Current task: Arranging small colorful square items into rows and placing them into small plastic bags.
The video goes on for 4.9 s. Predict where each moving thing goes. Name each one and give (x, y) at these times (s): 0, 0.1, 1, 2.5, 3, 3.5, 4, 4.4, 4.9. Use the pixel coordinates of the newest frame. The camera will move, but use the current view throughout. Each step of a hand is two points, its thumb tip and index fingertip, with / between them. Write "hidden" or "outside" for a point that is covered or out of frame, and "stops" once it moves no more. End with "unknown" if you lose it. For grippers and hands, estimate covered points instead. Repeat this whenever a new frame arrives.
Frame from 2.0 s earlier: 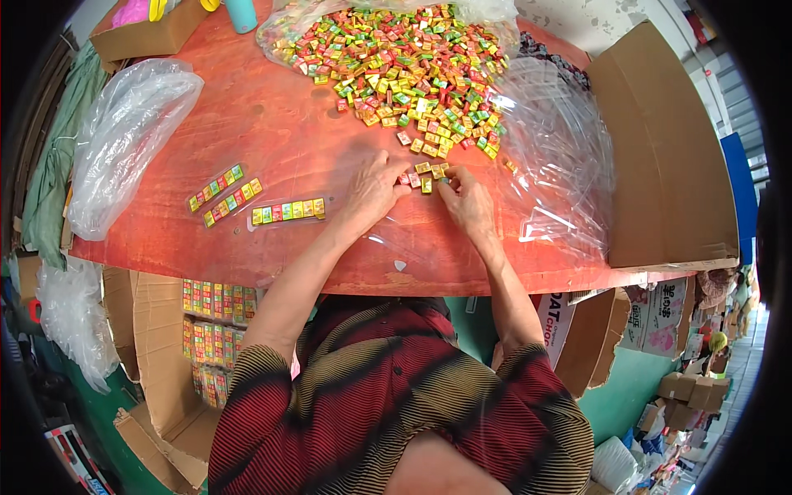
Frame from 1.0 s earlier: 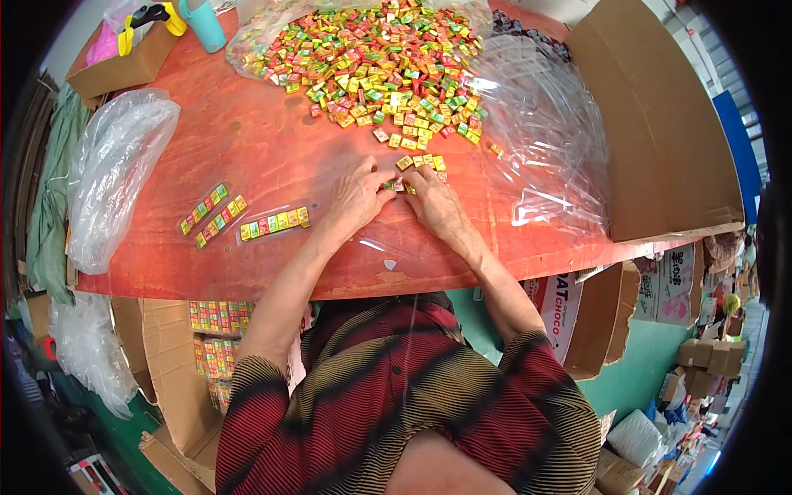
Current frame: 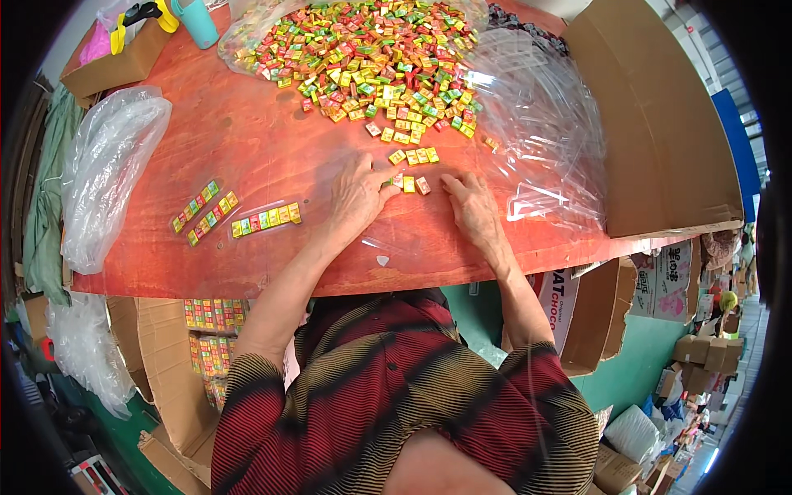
clear plastic tray for colorful squares: (376, 233) (376, 233) (376, 233) hidden (379, 228) (388, 218) (377, 211) (356, 209) (369, 209)
small red square item: (423, 186) (423, 186) (423, 186) hidden hidden (399, 241) stops
left hand: (397, 193)/(404, 168) (397, 193)/(404, 168) (394, 194)/(395, 173) (399, 196)/(393, 187) (363, 236)/(367, 222) (366, 210)/(373, 188) (347, 200)/(355, 179) (333, 198)/(343, 181) (343, 204)/(347, 184)
right hand: (454, 196)/(444, 180) (454, 194)/(443, 176) (451, 189)/(453, 170) (428, 200)/(425, 180) (417, 254)/(414, 235) (414, 249)/(411, 229) (393, 236)/(388, 218) (352, 230)/(352, 222) (355, 237)/(352, 225)

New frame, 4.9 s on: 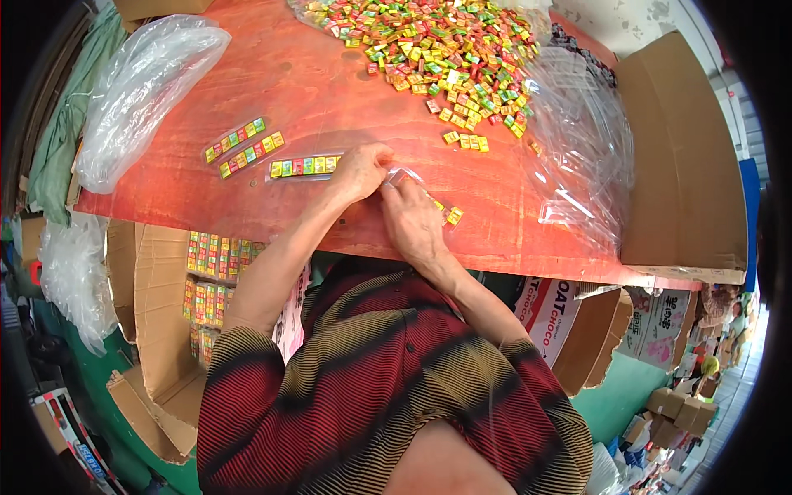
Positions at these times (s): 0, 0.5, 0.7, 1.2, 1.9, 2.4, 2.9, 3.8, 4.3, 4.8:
small green square item: hidden hidden hidden hidden (378, 193) (402, 181) (399, 176) (409, 173) stops
left hand: (384, 173)/(392, 155) (382, 178)/(390, 157) (381, 176)/(390, 157) (373, 176)/(381, 163) (363, 181)/(371, 171) (366, 183)/(374, 174) (387, 168)/(389, 166) (395, 180)/(392, 180) stops
right hand: (391, 207)/(391, 194) (390, 211)/(384, 197) (396, 207)/(388, 193) (390, 200)/(391, 191) (393, 199)/(390, 189) (404, 195)/(405, 186) (404, 187)/(405, 167) (411, 184)/(416, 168) stops

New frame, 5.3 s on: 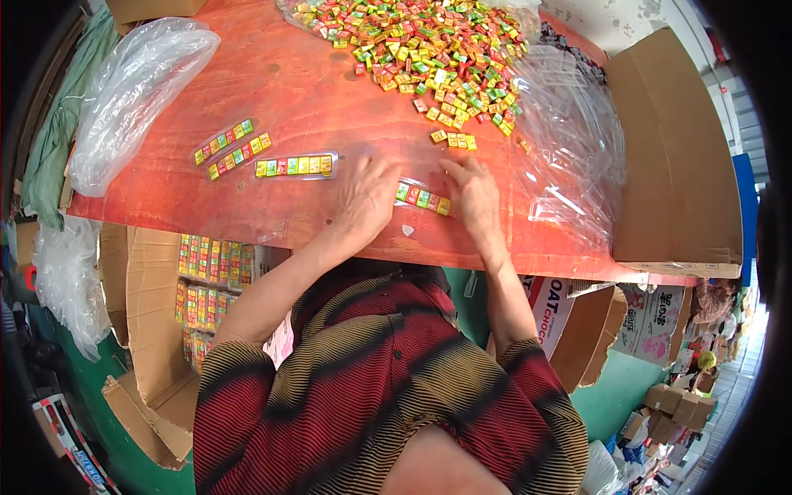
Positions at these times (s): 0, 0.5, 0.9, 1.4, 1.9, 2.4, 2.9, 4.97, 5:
clear plastic tray for colorful squares: (422, 198) (434, 199) (427, 198) (405, 202) (384, 203) stops
small yellow square item: (449, 175) (446, 176) (457, 209) (457, 214) hidden hidden hidden hidden hidden
left hand: (398, 191)/(398, 175) (422, 230)/(422, 186) (432, 243)/(431, 194) (411, 223)/(403, 189) (327, 182)/(322, 161) unknown
right hand: (444, 182)/(440, 167) (451, 177)/(453, 168) (466, 206)/(468, 202) (446, 199)/(449, 189) (343, 175)/(345, 159) (343, 171)/(350, 162) (349, 173)/(348, 169) (347, 182)/(347, 177) (347, 181)/(347, 176)

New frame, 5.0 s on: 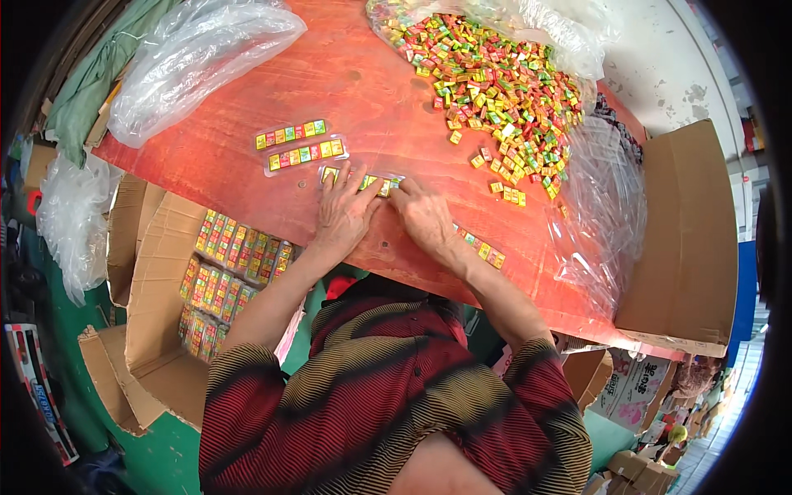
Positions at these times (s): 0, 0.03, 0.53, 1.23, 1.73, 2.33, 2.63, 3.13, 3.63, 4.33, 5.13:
clear plastic tray of colorful squares: (361, 182) (361, 182) (359, 180) (358, 181) (360, 181) (365, 183) (363, 183) (336, 193) (310, 180) (294, 154) (294, 135)
clear plastic tray for colorful squares: (476, 246) (476, 246) (476, 246) (476, 246) (476, 246) (476, 246) (475, 246) (379, 236) (309, 219) (298, 180) (291, 156)
large clear plastic bag: (194, 62) (194, 62) (194, 62) (194, 62) (194, 62) (194, 62) (194, 62) (194, 62) (194, 62) (194, 62) (180, 48)
right hand: (401, 205)/(402, 200) (401, 204)/(401, 199) (395, 195)/(402, 184) (396, 195)/(402, 181) (397, 195)/(399, 178) (417, 191)/(417, 181) (475, 261)/(485, 233) (393, 249)/(385, 227) (349, 215)/(342, 190) (311, 179)/(321, 145) (370, 189)/(370, 166)

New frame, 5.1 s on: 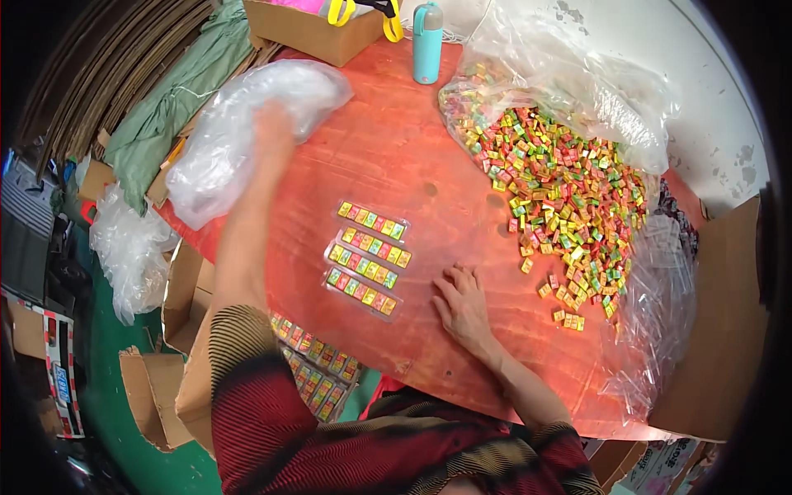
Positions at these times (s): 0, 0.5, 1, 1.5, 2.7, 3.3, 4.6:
empty clear plastic tray: hidden hidden hidden hidden (514, 337) (488, 324) (481, 342)
left hand: (292, 132)/(289, 118) (247, 156)/(236, 146) (268, 179)/(261, 152) (381, 260)/(386, 229) (491, 362)/(506, 344) (473, 344)/(476, 335) (525, 308)/(532, 296)
right hand: (438, 301)/(440, 280) (432, 308)/(435, 287) (416, 292)/(422, 280) (553, 365)/(564, 346) (548, 383)/(565, 365) (588, 390)/(600, 380) (541, 314)/(546, 297)

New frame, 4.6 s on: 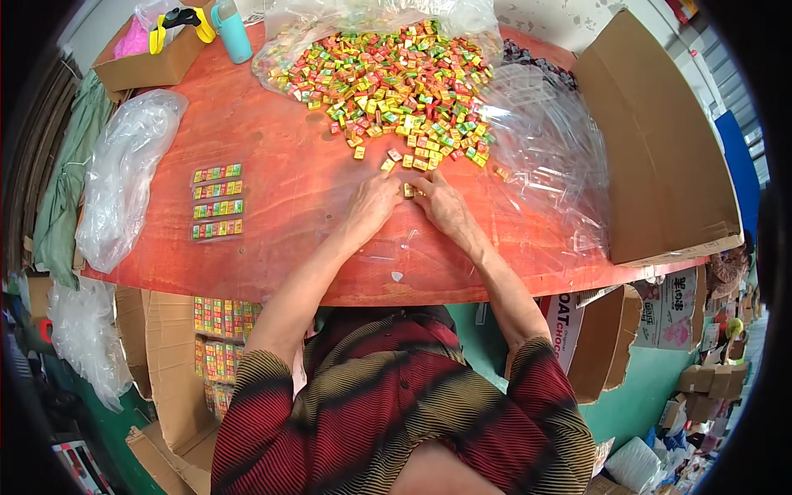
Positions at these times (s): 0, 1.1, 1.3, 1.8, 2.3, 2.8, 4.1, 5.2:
small yellow square item: (408, 189) (365, 189) (365, 190) (367, 190) (369, 191) (372, 190) (352, 194) (355, 198)
left hand: (399, 201)/(399, 187) (365, 201)/(362, 186) (367, 209)/(361, 184) (380, 206)/(379, 181) (367, 201)/(366, 183) (374, 201)/(374, 182) (363, 209)/(359, 181) (364, 210)/(361, 190)
right hand: (416, 199)/(411, 181) (394, 179)/(398, 169) (379, 193)/(383, 182) (362, 140)/(354, 134) (383, 165)/(383, 155) (411, 162)/(404, 157) (388, 203)/(386, 173) (359, 142)/(368, 136)

